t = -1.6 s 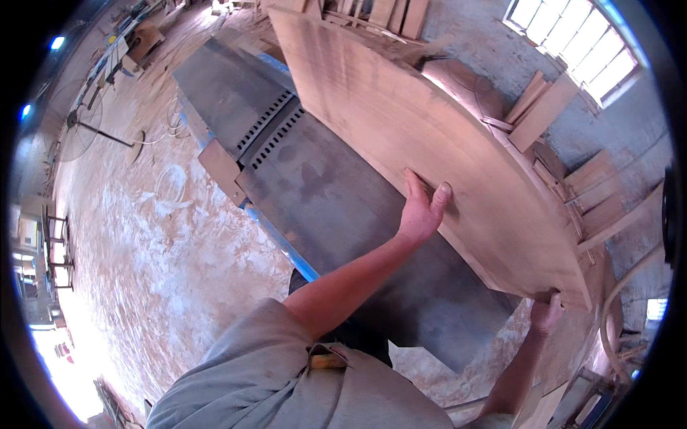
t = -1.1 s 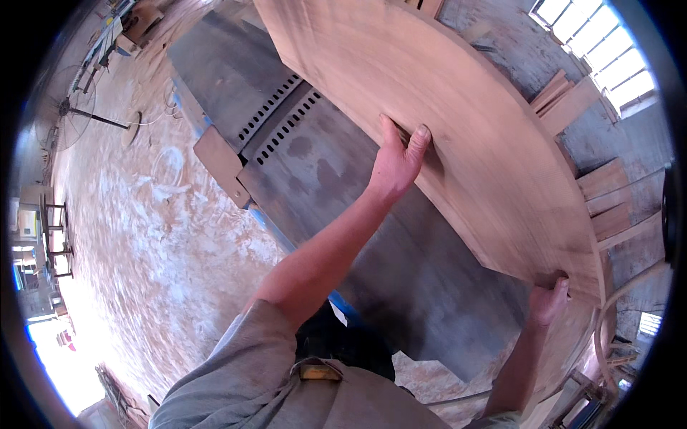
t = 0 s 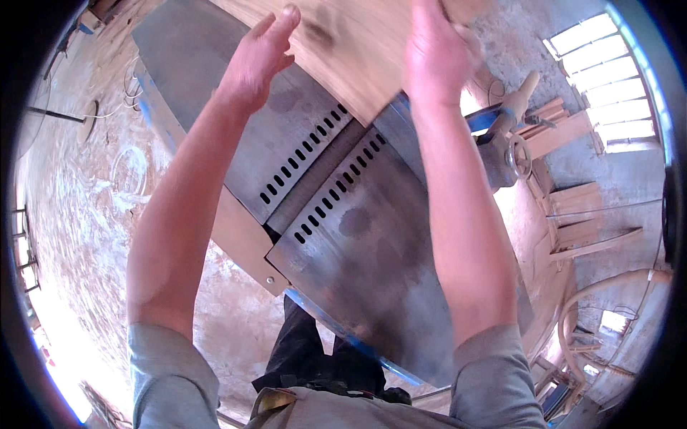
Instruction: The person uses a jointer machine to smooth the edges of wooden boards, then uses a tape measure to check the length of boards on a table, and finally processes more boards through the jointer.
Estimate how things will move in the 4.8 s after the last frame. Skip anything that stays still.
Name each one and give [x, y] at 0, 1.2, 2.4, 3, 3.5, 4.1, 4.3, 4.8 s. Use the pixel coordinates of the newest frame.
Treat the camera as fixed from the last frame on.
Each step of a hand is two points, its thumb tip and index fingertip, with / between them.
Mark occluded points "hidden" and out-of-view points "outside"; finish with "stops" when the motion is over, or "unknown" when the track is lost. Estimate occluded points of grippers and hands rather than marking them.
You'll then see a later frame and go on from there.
wide wooden board with knots: [349, 27] [521, 242] [521, 200] [462, 102] [393, 34] [159, 30] [141, 88] [158, 209]
left hand: [288, 7]/[289, 25] [528, 290]/[492, 261] [474, 156]/[438, 145] [314, 2]/[324, 36] outside/[285, 8] [138, 19]/[156, 32] [103, 156]/[113, 147] [123, 302]/[134, 296]
right hand: outside [554, 343]/[555, 337] [567, 307]/[569, 281] [571, 199]/[564, 166] [455, 8]/[453, 8] [239, 123]/[234, 86] [208, 248]/[197, 196] [270, 249]/[277, 252]

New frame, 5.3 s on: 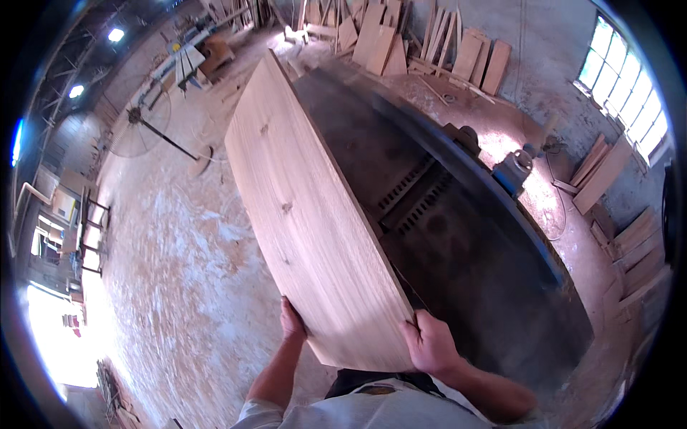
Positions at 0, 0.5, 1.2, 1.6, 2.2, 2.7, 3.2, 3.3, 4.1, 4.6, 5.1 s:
wide wooden board with knots: [311, 214] [473, 291] hidden hidden hidden hidden hidden hidden hidden hidden hidden
left hand: [283, 297]/[297, 292] [444, 314]/[447, 284] outside/[573, 416] unknown
right hand: [402, 326]/[414, 329] outside outside unknown

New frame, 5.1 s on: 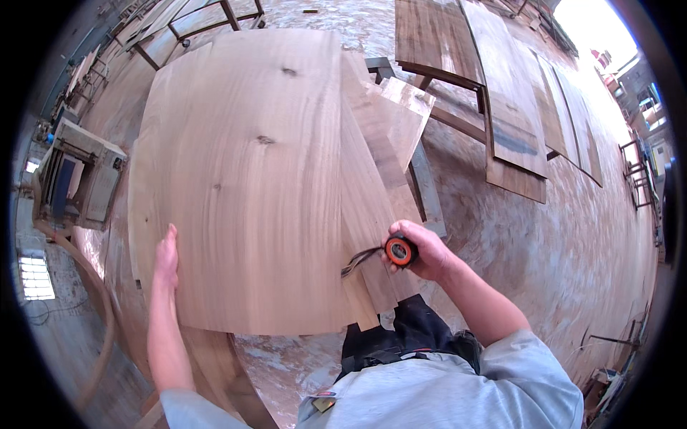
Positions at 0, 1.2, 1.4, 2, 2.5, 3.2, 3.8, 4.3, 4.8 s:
wide wooden board with knots: [252, 177] [282, 159] stops
wide wooden board with dark stains: [580, 123] [580, 123] [580, 123] [580, 123] [580, 123] [580, 123] [580, 123] [582, 136] [591, 140]
orange and black tape measure: [399, 251] [291, 298] [211, 311] [169, 308] hidden hidden hidden hidden hidden
left hand: [172, 226]/[181, 233] [261, 272]/[299, 243] [185, 296]/[197, 286] [172, 303]/[158, 306] [253, 297]/[234, 296] [539, 171]/[533, 169] [574, 164]/[566, 160] [570, 163]/[565, 163] [576, 162]/[575, 168]
right hand: [402, 223]/[394, 231] [298, 304]/[285, 262] [330, 321]/[310, 279] [433, 290]/[438, 268] [517, 258]/[517, 248] [581, 230]/[577, 232] [592, 195]/[590, 198] [593, 184]/[592, 187] [602, 190]/[598, 192]

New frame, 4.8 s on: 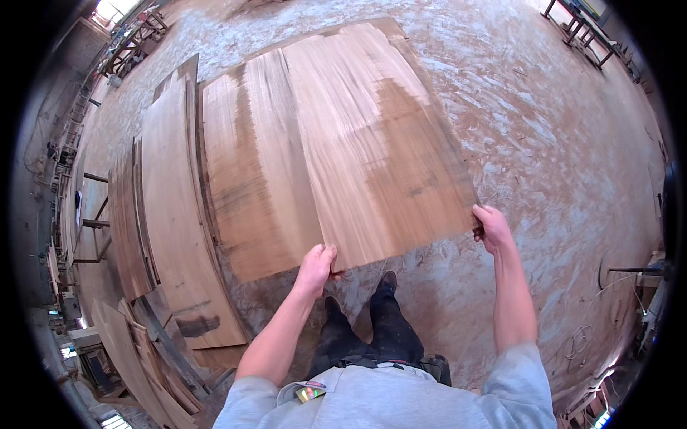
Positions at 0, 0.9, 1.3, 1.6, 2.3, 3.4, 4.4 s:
wide wooden board with dark stains: [376, 145] [405, 336] outside outside outside outside outside
left hand: [333, 245]/[339, 254] [325, 242]/[338, 252] [363, 329]/[383, 336] [384, 419]/[396, 415] outside outside outside
right hand: [477, 206]/[471, 213] outside/[478, 428] outside outside outside outside outside

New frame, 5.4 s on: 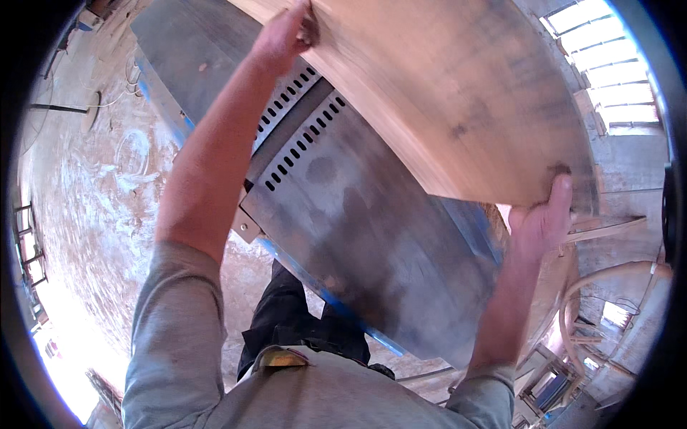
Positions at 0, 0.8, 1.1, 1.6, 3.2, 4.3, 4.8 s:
wide wooden board with dark stains: [440, 70] outside outside [493, 184] [448, 90] outside [359, 21]
left hand: outside/[314, 20] outside outside/[319, 16] [511, 241]/[485, 212] [355, 26]/[357, 52] outside/[268, 2] [222, 76]/[254, 73]
right hand: [557, 173]/[554, 156] outside outside [559, 319]/[566, 305] [575, 190]/[563, 163] outside [617, 79]/[607, 47]

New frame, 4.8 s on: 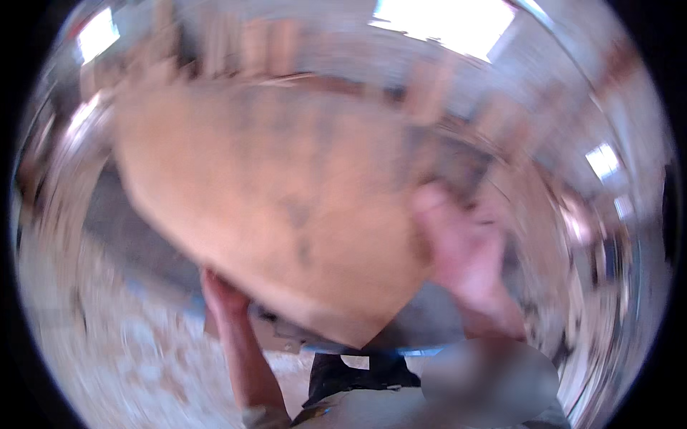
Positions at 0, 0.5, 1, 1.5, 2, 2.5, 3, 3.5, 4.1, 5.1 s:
wide wooden board with dark stains: [284, 193] [507, 319] [596, 350] [545, 411] [528, 419] stops
left hand: [209, 257]/[226, 242] [373, 296]/[373, 255] [576, 289]/[571, 282] [577, 377]/[574, 371] [556, 401]/[556, 399] [564, 357]/[559, 355] [563, 357]/[558, 357] [562, 351]/[559, 351] [564, 352]/[559, 351] [567, 344]/[561, 342]
right hand: [407, 195]/[401, 172] [542, 358]/[539, 346] [547, 405]/[547, 397] outside/[516, 426] outside outside outside outside outside outside

